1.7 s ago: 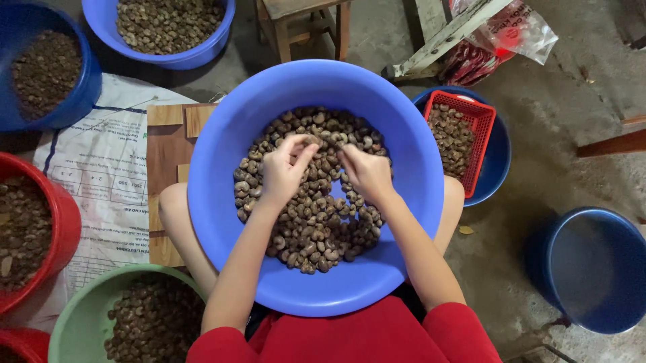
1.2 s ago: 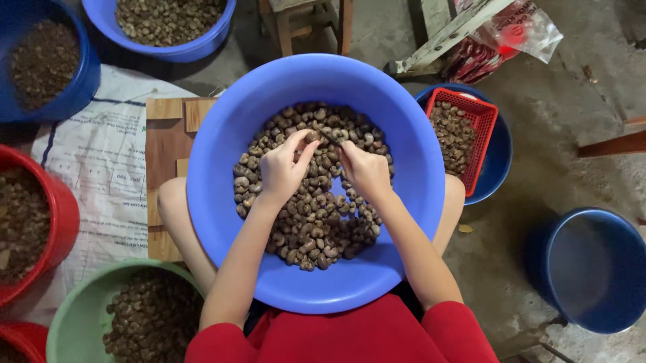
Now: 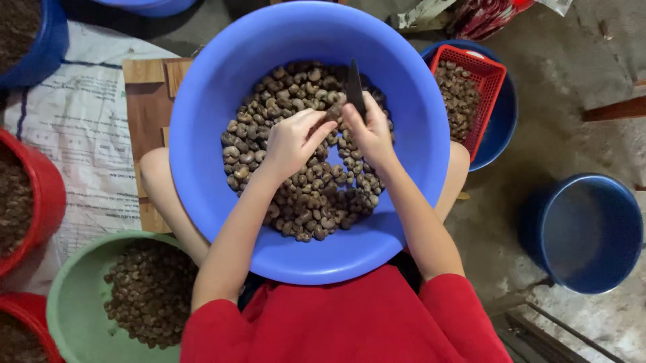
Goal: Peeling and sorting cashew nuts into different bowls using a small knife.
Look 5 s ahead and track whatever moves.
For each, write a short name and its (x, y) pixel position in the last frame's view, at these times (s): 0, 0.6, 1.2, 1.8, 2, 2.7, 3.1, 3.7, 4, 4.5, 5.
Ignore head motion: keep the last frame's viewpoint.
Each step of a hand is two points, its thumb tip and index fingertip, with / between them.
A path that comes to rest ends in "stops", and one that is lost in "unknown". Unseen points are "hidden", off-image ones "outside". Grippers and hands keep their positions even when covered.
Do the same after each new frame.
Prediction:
small dark-bladed knife: (354, 89) (516, 83) (498, 70) (487, 68) (484, 66) (453, 63) (377, 72) (356, 90) (345, 95) (348, 107) (352, 93)
brown cashew nut: hidden hidden hidden hidden hidden hidden (362, 104) (328, 102) (315, 95) (316, 98) (326, 115)
left hand: (330, 125)/(327, 118) (311, 169)/(276, 150) (381, 123)/(369, 119) (338, 211)/(354, 203) (341, 171)/(354, 162) (366, 122)/(362, 120) (361, 121)/(367, 102) (323, 113)/(328, 103) (318, 111)/(318, 102) (317, 108)/(320, 108) (326, 126)/(320, 109)
right hand: (345, 107)/(347, 106) (505, 78)/(495, 86) (485, 70)/(479, 81) (470, 71)/(467, 68) (466, 70)/(466, 68) (433, 72)/(434, 71) (373, 90)/(371, 84) (348, 106)/(345, 101) (347, 111)/(349, 111) (345, 114)/(351, 116) (348, 106)/(349, 102)

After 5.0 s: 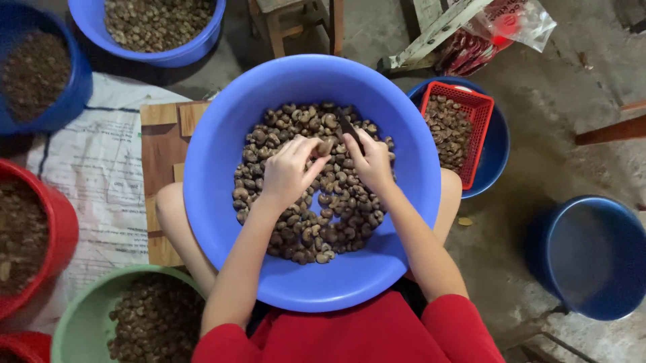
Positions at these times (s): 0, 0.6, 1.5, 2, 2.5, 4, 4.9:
small dark-bladed knife: (347, 127) (329, 146) (344, 129) (337, 134) (342, 128) (375, 118) (347, 128)
brown cashew nut: (324, 147) (310, 141) (325, 152) (317, 135) (316, 131) hidden hidden
left hand: (324, 157)/(319, 142) (314, 148)/(309, 132) (326, 162)/(327, 145) (318, 147)/(318, 142) (313, 142)/(318, 142) (344, 149)/(336, 144) (313, 143)/(319, 144)
right hand: (345, 139)/(345, 135) (336, 149)/(341, 149) (336, 151)/(338, 144) (343, 145)/(345, 144) (344, 140)/(347, 139) (372, 122)/(377, 115) (351, 139)/(354, 137)

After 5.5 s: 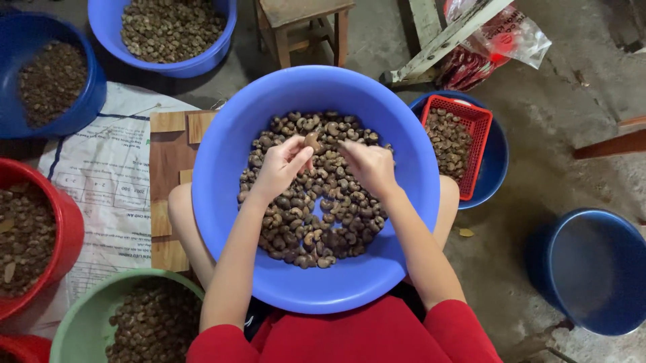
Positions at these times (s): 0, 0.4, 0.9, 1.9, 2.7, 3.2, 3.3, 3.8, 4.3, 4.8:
small dark-bladed knife: (336, 144) (336, 140) (348, 133) (340, 141) (349, 130) (508, 123) (492, 120) (359, 128) (342, 130) (361, 120)
brown cashew nut: (312, 142) (322, 165) (332, 153) (323, 161) (328, 154) hidden hidden hidden hidden hidden
left hand: (309, 149)/(316, 149) (325, 166)/(319, 157) (325, 160)/(331, 146) (325, 169)/(324, 155) (327, 165)/(325, 155) (342, 176)/(341, 163) (344, 177)/(346, 162) (340, 177)/(333, 167) (335, 166)/(331, 154) (315, 190)/(315, 180)
right hand: (339, 153)/(343, 150) (327, 154)/(335, 150) (337, 158)/(340, 141) (338, 158)/(342, 151) (349, 142)/(350, 144) (473, 111)/(484, 116) (468, 109)/(477, 116) (358, 135)/(361, 131) (335, 149)/(335, 148) (353, 134)/(353, 138)

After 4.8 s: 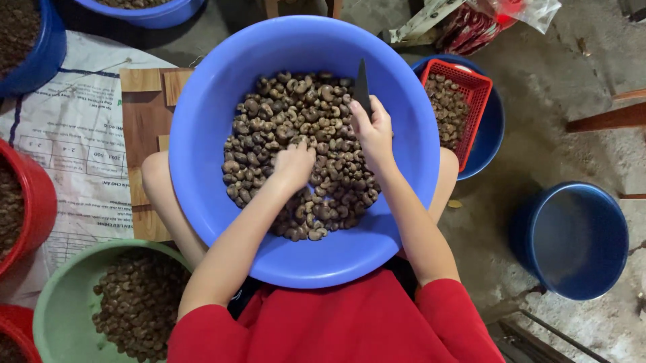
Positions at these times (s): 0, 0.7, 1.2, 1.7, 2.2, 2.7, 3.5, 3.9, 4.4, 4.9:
small dark-bladed knife: (361, 89) (341, 106) (342, 106) (339, 116) (343, 107) (348, 101) (344, 128) (337, 110) (345, 109) (351, 116)
brown cashew nut: hidden (326, 119) (314, 109) (305, 115) (308, 109) (333, 126) (319, 120) (317, 115) (331, 132) (332, 125)
left hand: (309, 165)/(309, 154) (320, 125)/(320, 110) (315, 121)/(312, 107) (308, 121)/(303, 103) (307, 121)/(304, 102) (320, 132)/(330, 140) (316, 131)/(317, 116) (312, 129)/(320, 121) (329, 145)/(323, 127) (331, 136)/(334, 123)
right hand: (352, 105)/(352, 110) (332, 125)/(331, 113) (341, 121)/(342, 116) (337, 125)/(347, 129) (347, 117)/(350, 121) (341, 127)/(338, 113) (341, 128)/(349, 130) (345, 124)/(353, 129) (337, 132)/(339, 121) (336, 139)/(340, 126)

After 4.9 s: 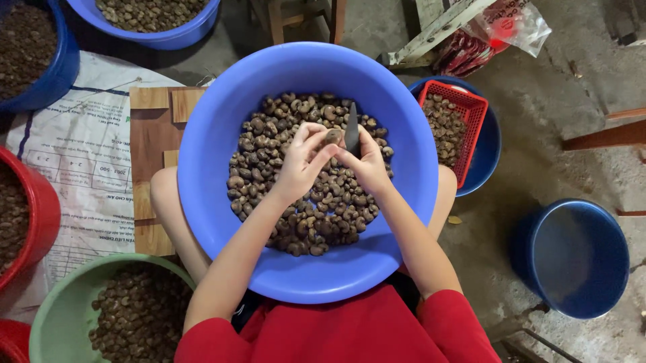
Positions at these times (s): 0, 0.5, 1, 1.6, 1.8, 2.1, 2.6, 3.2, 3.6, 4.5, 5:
small dark-bladed knife: (352, 129) (337, 123) (465, 103) (418, 95) (396, 103) (367, 112) (373, 109) (380, 112) (370, 108) (343, 123) (347, 127)
brown cashew nut: hidden hidden hidden hidden hidden hidden hidden hidden hidden (345, 139) (331, 137)
left hand: (334, 148)/(336, 135) (329, 147)/(324, 131) (340, 164)/(333, 143) (364, 202)/(369, 195) (362, 192)/(360, 190) (362, 147)/(353, 136) (346, 153)/(342, 146) (192, 178)/(176, 166) (169, 186)/(177, 180) (343, 153)/(339, 139) (330, 147)/(329, 133)
right hand: (338, 150)/(342, 139) (345, 133)/(350, 134) (430, 102)/(449, 95) (393, 102)/(413, 99) (379, 111)/(391, 109) (357, 125)/(358, 125) (371, 123)/(370, 127) (377, 115)/(373, 122) (364, 123)/(373, 130) (340, 154)/(351, 132) (348, 141)/(348, 134)

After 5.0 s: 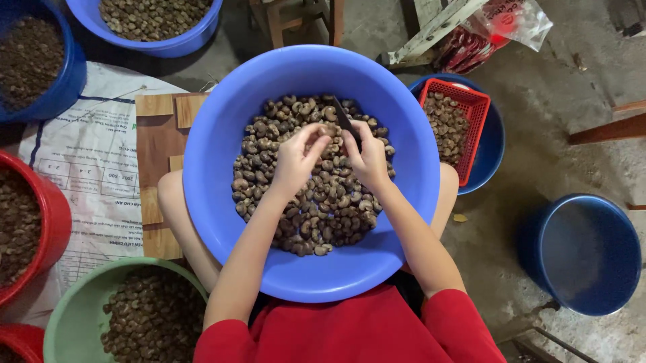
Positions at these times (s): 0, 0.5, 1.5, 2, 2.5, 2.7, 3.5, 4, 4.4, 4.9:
small dark-bladed knife: (344, 120) (344, 121) (350, 126) (352, 147) (355, 123) (358, 123) (358, 124) (504, 115) (462, 103) (369, 124)
brown cashew nut: (328, 130) (312, 125) (326, 135) (322, 136) (338, 150) (339, 144) (328, 140) hidden hidden hidden
left hand: (327, 140)/(326, 127) (313, 135)/(308, 118) (325, 145)/(334, 153) (321, 145)/(327, 144) (339, 160)/(336, 138) (339, 157)/(338, 137) (325, 147)/(332, 147) (331, 173)/(319, 156) (370, 228)/(356, 214) (350, 160)/(340, 151)
right hand: (345, 134)/(345, 127) (348, 135)/(355, 138) (353, 139)/(352, 139) (351, 143)/(359, 148) (346, 148)/(347, 140) (347, 149)/(350, 137) (350, 138)/(353, 137) (479, 104)/(493, 105) (438, 105)/(448, 104) (364, 128)/(369, 124)

